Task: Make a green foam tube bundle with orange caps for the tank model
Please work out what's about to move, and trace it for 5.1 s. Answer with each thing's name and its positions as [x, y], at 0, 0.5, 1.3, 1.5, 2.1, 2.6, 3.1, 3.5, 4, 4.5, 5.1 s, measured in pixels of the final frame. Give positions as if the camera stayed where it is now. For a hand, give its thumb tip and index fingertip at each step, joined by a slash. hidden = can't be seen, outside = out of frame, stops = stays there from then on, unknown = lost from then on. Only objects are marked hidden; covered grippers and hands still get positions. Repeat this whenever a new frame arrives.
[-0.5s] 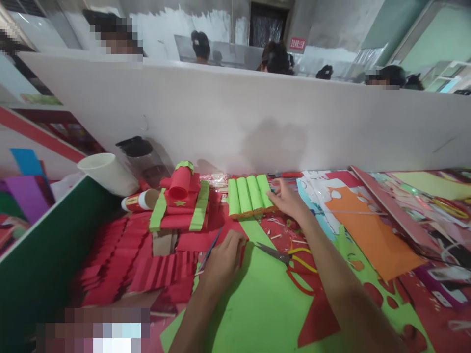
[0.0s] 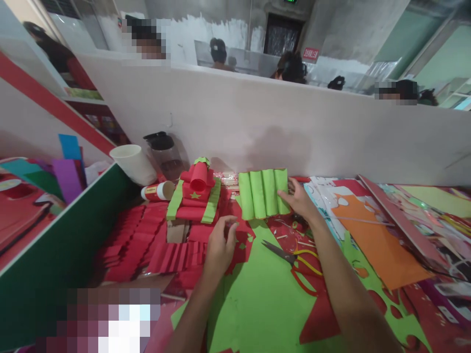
green foam tube bundle with orange caps: [264, 193] [286, 199] [271, 186] [270, 185] [268, 184] [264, 185] [261, 189] stops
blue pen: [233, 228] [233, 228] [233, 228] [233, 228] [233, 228] [233, 228] [233, 228] [233, 228] [228, 230] [224, 236] [236, 231]
scissors with yellow and red handles: [294, 261] [294, 261] [294, 261] [294, 261] [294, 261] [294, 261] [294, 261] [294, 261] [294, 261] [295, 263] [311, 262]
left hand: [236, 226]/[236, 223] [238, 224]/[236, 225] [248, 239]/[248, 242] [243, 241]/[243, 244] [230, 243]/[234, 243] [232, 245]/[233, 241] [230, 241]/[230, 240] [223, 236]/[222, 232] [220, 239]/[218, 236] [219, 243]/[217, 238] [231, 236]/[235, 231]
right hand: [279, 192]/[282, 181] [299, 208]/[306, 198] [283, 193]/[287, 182] [283, 191]/[286, 181] [284, 190]/[285, 180] [281, 191]/[276, 181] [278, 199]/[270, 187] [280, 203]/[269, 190] [279, 200]/[269, 190] [270, 249]/[267, 240] [265, 247]/[262, 233]

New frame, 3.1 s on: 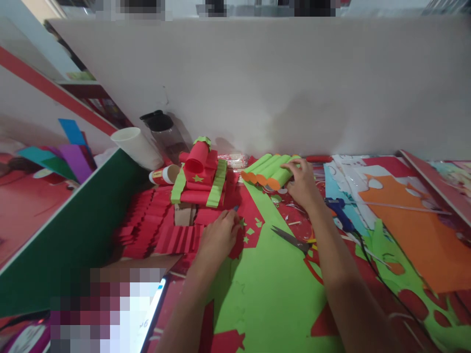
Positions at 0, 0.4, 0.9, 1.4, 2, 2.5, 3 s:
blue pen: [235, 211] [232, 214] [227, 217] [223, 222] [230, 218] [270, 230] [254, 265]
scissors with yellow and red handles: [306, 247] [306, 247] [306, 247] [309, 251] [328, 254] [316, 252] [316, 252]
left hand: [236, 225]/[236, 225] [229, 220]/[228, 216] [226, 223]/[224, 221] [224, 227]/[223, 222] [234, 221]/[240, 216] [243, 245]/[242, 235] [233, 264]/[232, 253]
right hand: [290, 181]/[281, 167] [293, 186]/[280, 171] [291, 182]/[278, 171] [280, 236]/[277, 227] [273, 234]/[270, 219] [275, 215]/[271, 222] [251, 260]/[251, 259]

